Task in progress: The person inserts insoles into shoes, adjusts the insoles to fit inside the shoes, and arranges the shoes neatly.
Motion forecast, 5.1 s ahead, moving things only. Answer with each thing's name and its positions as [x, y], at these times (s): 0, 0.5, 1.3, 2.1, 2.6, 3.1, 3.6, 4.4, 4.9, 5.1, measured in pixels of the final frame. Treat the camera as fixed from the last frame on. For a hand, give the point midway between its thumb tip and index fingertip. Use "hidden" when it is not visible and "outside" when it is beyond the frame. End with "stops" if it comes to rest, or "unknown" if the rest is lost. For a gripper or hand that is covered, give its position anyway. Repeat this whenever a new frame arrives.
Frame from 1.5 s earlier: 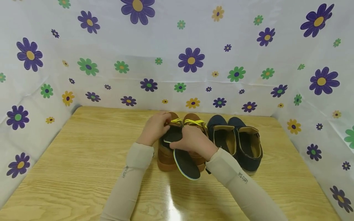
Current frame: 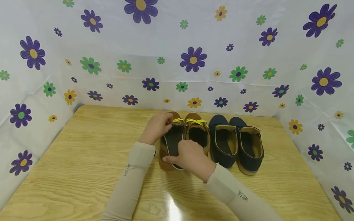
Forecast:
dark insole with white edge: [174, 145] [175, 142] [173, 137] [173, 136] [172, 135] [171, 134] [170, 135] [169, 136] stops
right hand: [167, 157] [172, 158] [171, 148] [170, 146] [168, 143] [167, 142] stops

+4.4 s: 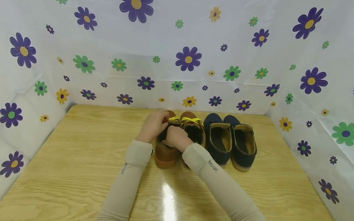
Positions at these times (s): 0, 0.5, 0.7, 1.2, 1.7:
right hand: [161, 138] [163, 138] [163, 138] [164, 138] [183, 125]

